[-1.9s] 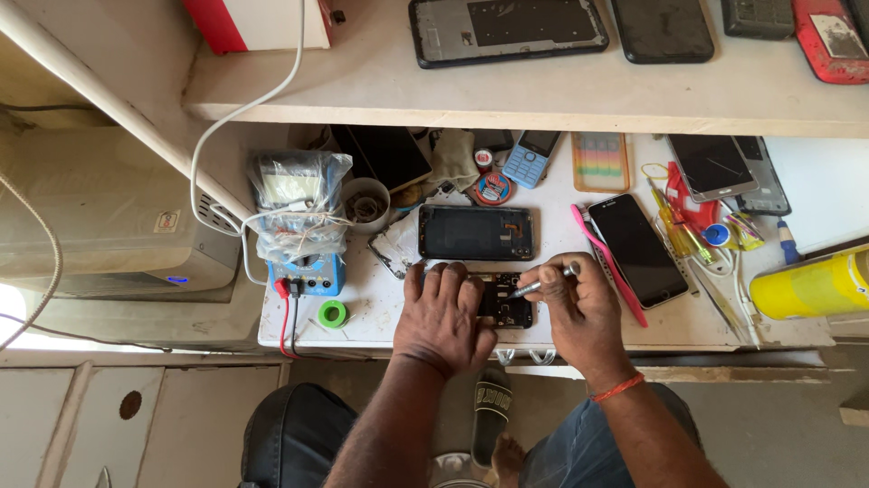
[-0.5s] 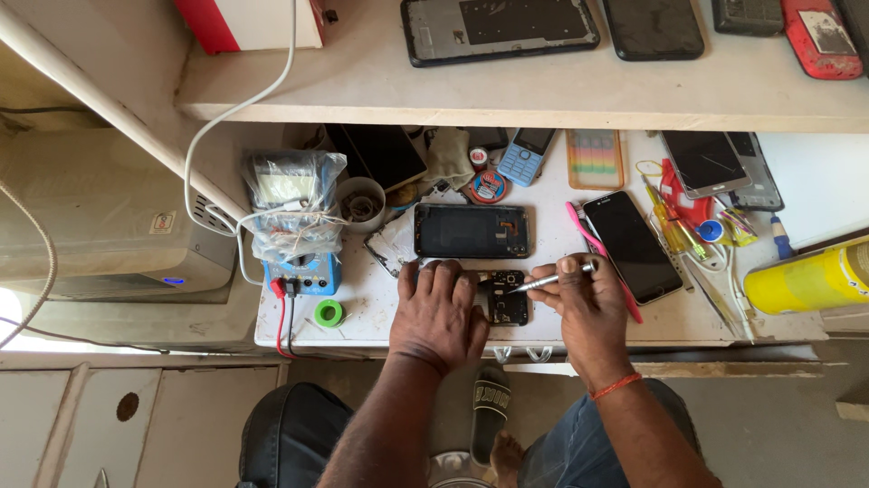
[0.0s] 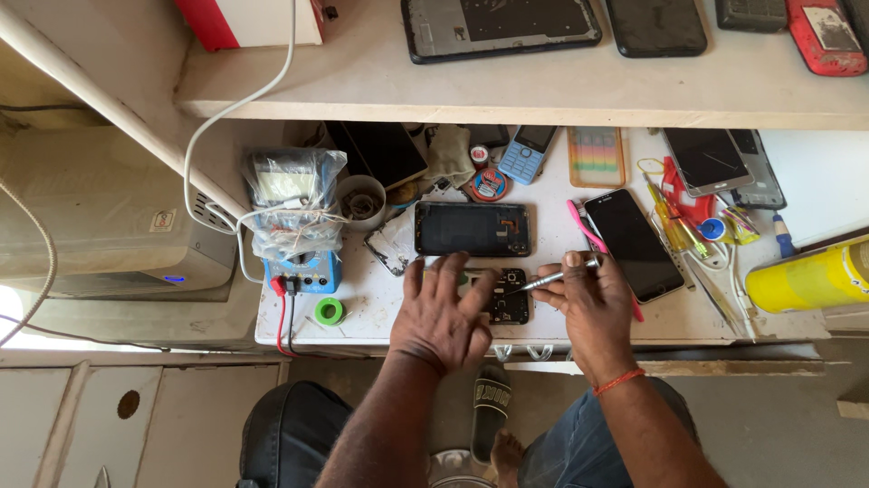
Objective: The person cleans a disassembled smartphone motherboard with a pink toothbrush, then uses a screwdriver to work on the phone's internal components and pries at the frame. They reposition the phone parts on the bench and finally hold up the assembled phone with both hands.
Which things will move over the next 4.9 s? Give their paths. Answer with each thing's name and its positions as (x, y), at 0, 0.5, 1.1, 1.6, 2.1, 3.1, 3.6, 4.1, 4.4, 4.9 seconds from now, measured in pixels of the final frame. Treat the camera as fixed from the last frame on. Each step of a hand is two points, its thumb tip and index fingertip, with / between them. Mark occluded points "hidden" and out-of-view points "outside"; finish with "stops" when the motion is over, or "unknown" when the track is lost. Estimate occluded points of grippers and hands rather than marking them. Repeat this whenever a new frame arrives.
silver precision screwdriver: (557, 277) (553, 273) (563, 292) (570, 313) (550, 292) (547, 326) (533, 329) (537, 330) (543, 322) (544, 319)
left hand: (479, 322)/(489, 267) (486, 334)/(501, 287) (481, 328)/(487, 274) (482, 322)/(471, 278) (485, 320)/(473, 277) (487, 318)/(469, 270) (489, 318)/(472, 275) stops
right hand: (571, 257)/(563, 263) (567, 250)/(558, 257) (596, 276)/(575, 276) (581, 290)/(563, 286) (574, 296)/(560, 288) (536, 322)/(538, 307) (523, 327)/(523, 314) (525, 325)/(524, 309) (530, 322)/(528, 306) (530, 320)/(529, 304)

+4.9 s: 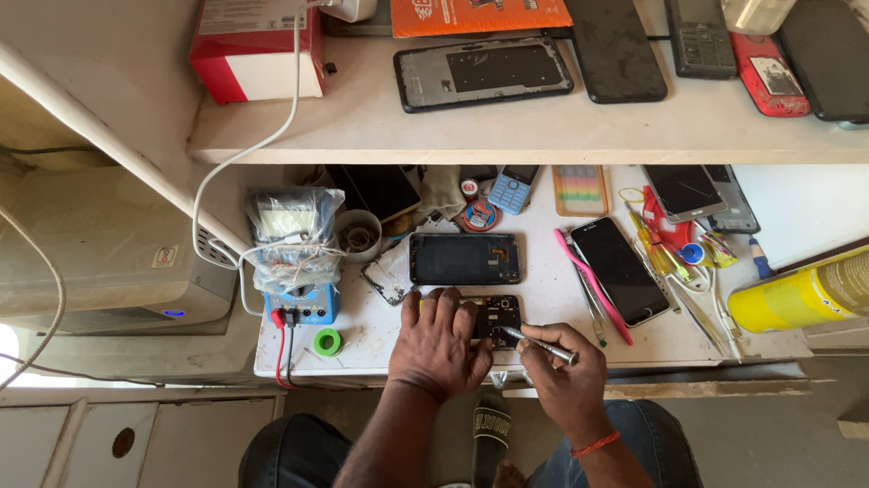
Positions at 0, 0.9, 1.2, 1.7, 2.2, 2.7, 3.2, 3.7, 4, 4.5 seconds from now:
silver precision screwdriver: (539, 344) (539, 346) (540, 347) (539, 350) (538, 332) (544, 327) (542, 300) (537, 302) stops
right hand: (525, 346)/(523, 330) (526, 348)/(524, 332) (524, 348)/(524, 334) (525, 349)/(522, 336) (527, 334)/(522, 323) (531, 329)/(528, 314) (537, 307)/(595, 266) (528, 303)/(570, 265) stops

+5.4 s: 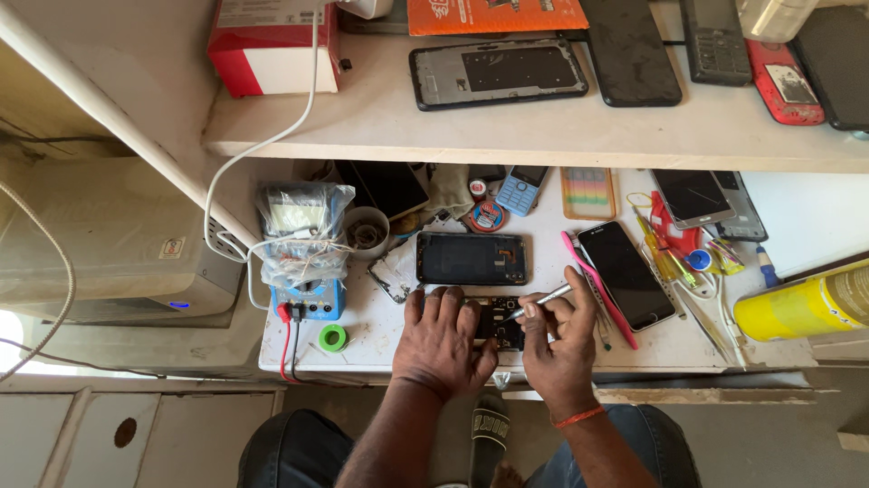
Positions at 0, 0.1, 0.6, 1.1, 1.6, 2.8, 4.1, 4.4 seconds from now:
silver precision screwdriver: (538, 304) (538, 304) (535, 304) (526, 304) (528, 304) (514, 303) (505, 301) (505, 303)
right hand: (530, 310)/(568, 271) (530, 309)/(567, 271) (525, 310)/(562, 270) (515, 315)/(537, 278) (515, 316)/(547, 275) (497, 313)/(516, 287) (486, 312)/(515, 297) (490, 315)/(512, 295)

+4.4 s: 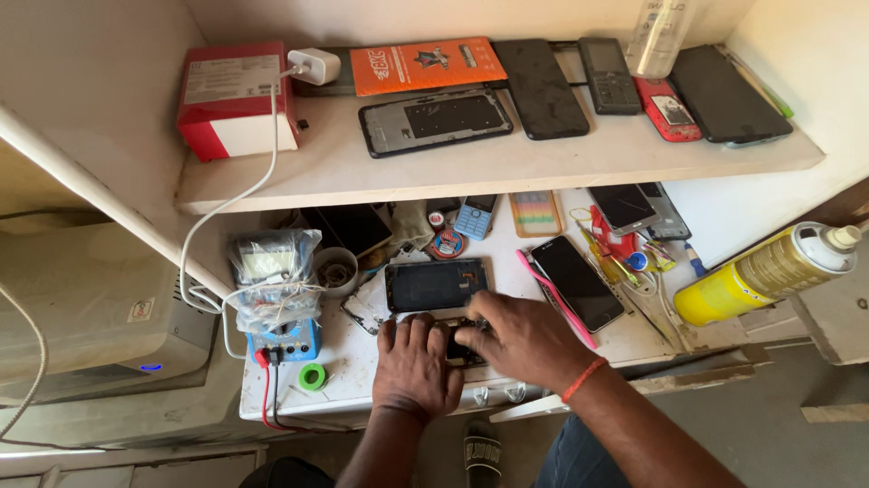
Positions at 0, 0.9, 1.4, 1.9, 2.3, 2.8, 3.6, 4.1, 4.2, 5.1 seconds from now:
silver precision screwdriver: (475, 324) (459, 323) (470, 323) (563, 295) (561, 308) (558, 316) (569, 304) (491, 278) (495, 275) (562, 215)
black phone back cover: (436, 285) (436, 285) (436, 285) (436, 285) (436, 285) (436, 285) (436, 285) (436, 285) (439, 285) (486, 225)
left hand: (456, 372)/(439, 329) (456, 368)/(438, 326) (456, 370)/(439, 322) (449, 363)/(434, 322) (429, 367)/(386, 312) (430, 373)/(388, 321) (427, 375)/(387, 322) (434, 375)/(393, 314) stops
right hand: (463, 337)/(481, 316) (465, 336)/(467, 321) (471, 333)/(476, 322) (551, 294)/(564, 296) (567, 328)/(576, 326) (548, 328)/(566, 327) (552, 319)/(568, 295) (485, 289)/(494, 258) (481, 281)/(487, 250) (539, 228)/(547, 221)

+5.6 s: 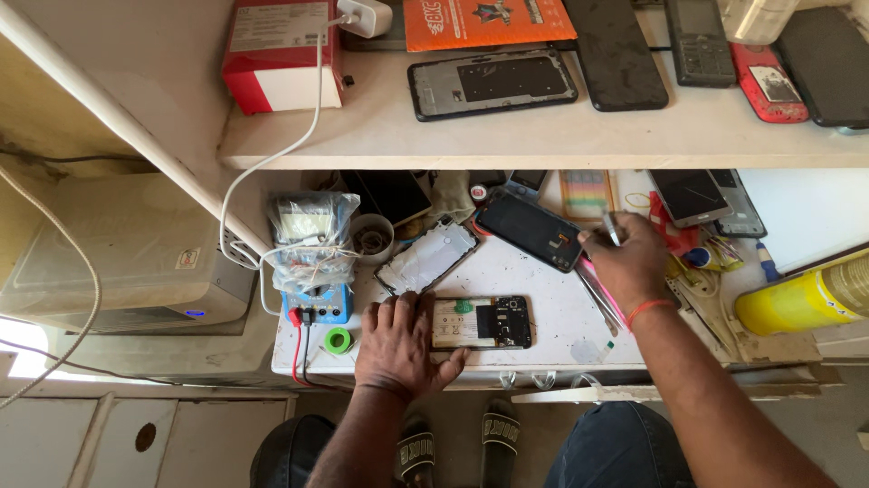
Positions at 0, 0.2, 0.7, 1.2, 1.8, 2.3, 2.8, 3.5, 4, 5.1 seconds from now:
silver precision screwdriver: (611, 228) (534, 282) (500, 296) (530, 275) (548, 274) (548, 258) (511, 299) (547, 256) (526, 292) (540, 309)
opened smartphone with exposed battery and motherboard: (477, 321) (477, 320) (484, 319) (511, 263) (526, 261) (519, 271) (494, 327) (481, 333) stops
left hand: (463, 354)/(422, 292) (461, 348)/(420, 290) (434, 342)/(412, 273) (436, 340)/(410, 271) (440, 338)/(413, 272) (440, 340)/(411, 271) (472, 358)/(441, 281) (478, 365)/(440, 295) stops
right hand: (581, 236)/(594, 228) (504, 305)/(515, 266) (498, 345)/(502, 303) (537, 277)/(536, 262) (533, 274)/(548, 262) (534, 285)/(541, 269) (508, 331)/(513, 315) (534, 273)/(533, 274) (516, 300)/(518, 289) (532, 323)/(539, 315)

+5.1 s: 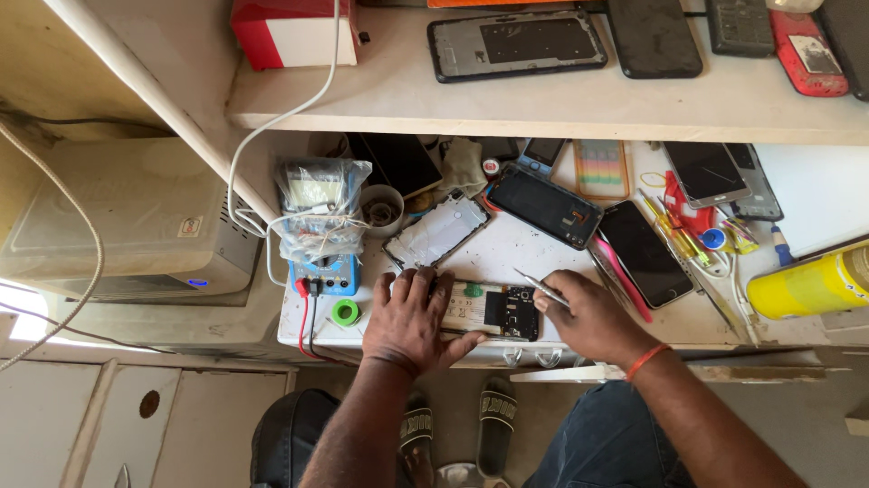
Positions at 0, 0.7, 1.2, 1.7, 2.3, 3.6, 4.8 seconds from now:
silver precision screwdriver: (546, 289) (551, 300) (551, 317) (562, 283) (596, 273) (555, 287) (540, 282)
right hand: (537, 302)/(544, 295) (542, 308)/(539, 301) (546, 322)/(534, 306) (570, 296)/(562, 269) (582, 280)/(581, 267) (549, 296)/(557, 260) (530, 294)/(540, 274)

